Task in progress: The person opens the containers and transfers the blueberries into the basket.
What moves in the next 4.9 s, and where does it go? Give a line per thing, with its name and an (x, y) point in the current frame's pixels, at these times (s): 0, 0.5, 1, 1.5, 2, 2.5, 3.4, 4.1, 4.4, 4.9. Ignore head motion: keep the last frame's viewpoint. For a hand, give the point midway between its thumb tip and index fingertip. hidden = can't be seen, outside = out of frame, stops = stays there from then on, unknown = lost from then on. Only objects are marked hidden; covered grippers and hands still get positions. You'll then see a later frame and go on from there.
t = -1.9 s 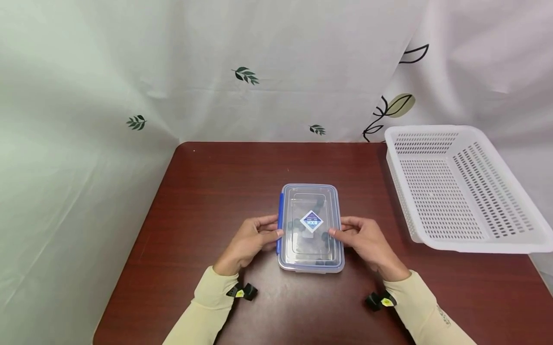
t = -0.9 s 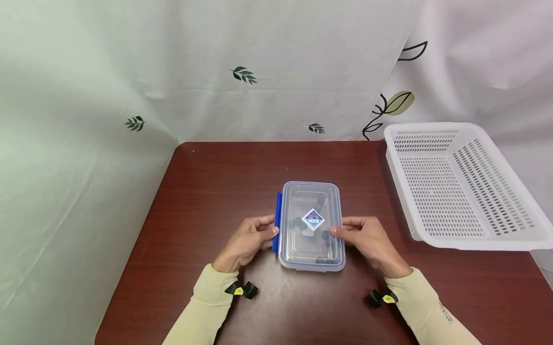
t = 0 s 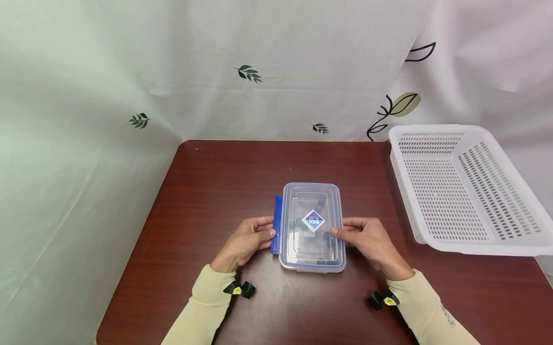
clear plastic lid with diamond label: (313, 225) (313, 225) (313, 225) (311, 224) (313, 222) (299, 213) (228, 206) (229, 215) stops
left hand: (272, 227) (273, 224) (278, 224) (281, 226) (282, 225) (267, 216) (200, 208) (202, 216) stops
right hand: (331, 230) (331, 228) (335, 224) (333, 226) (335, 226) (323, 216) (243, 212) (247, 226) (247, 226) (247, 220)

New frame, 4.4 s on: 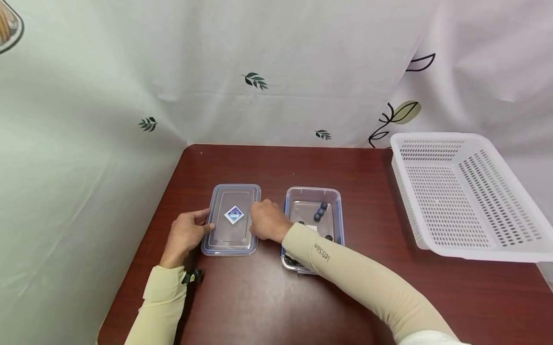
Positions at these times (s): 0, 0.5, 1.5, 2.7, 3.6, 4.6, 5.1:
blueberry: hidden hidden (308, 227) (308, 227) (300, 224) (314, 213) (375, 193)
left hand: (205, 219) (206, 217) (263, 206) (282, 229) (283, 230) (287, 231) (287, 232)
right hand: (251, 229) (250, 223) (287, 196) (303, 230) (297, 233) (311, 214) (373, 194)

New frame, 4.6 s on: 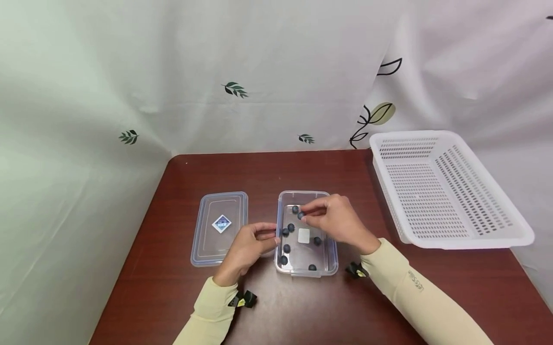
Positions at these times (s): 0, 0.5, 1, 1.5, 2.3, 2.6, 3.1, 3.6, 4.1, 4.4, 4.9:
blueberry: (300, 216) (357, 192) (419, 179) (432, 181) (407, 191) stops
right hand: (298, 217) (356, 193) (420, 178) (436, 178) (425, 170) (386, 177) (309, 207) (290, 225) (286, 229) (285, 230) (286, 218)

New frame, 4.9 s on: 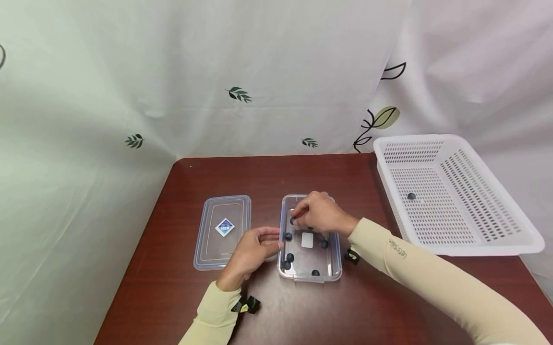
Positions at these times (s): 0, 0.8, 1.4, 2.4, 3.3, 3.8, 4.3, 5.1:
blueberry: (293, 221) (367, 177) (434, 179) (411, 214) hidden hidden hidden hidden
right hand: (289, 222) (367, 178) (436, 177) (444, 189) (351, 197) (295, 219) (286, 231) (284, 239)

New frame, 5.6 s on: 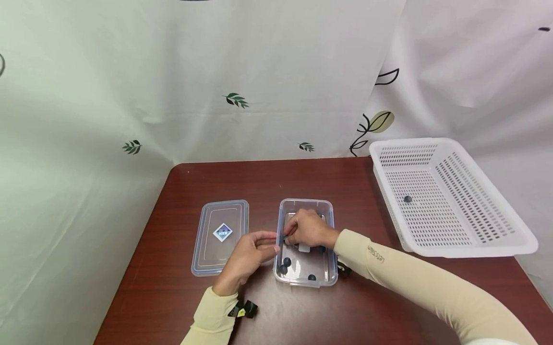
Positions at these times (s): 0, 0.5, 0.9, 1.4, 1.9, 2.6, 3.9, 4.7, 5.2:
blueberry: (287, 241) (291, 228) (310, 210) (366, 185) (414, 195) hidden hidden hidden hidden
right hand: (281, 242) (287, 230) (307, 214) (366, 186) (413, 195) (414, 199) (295, 246) (284, 261) (283, 266)

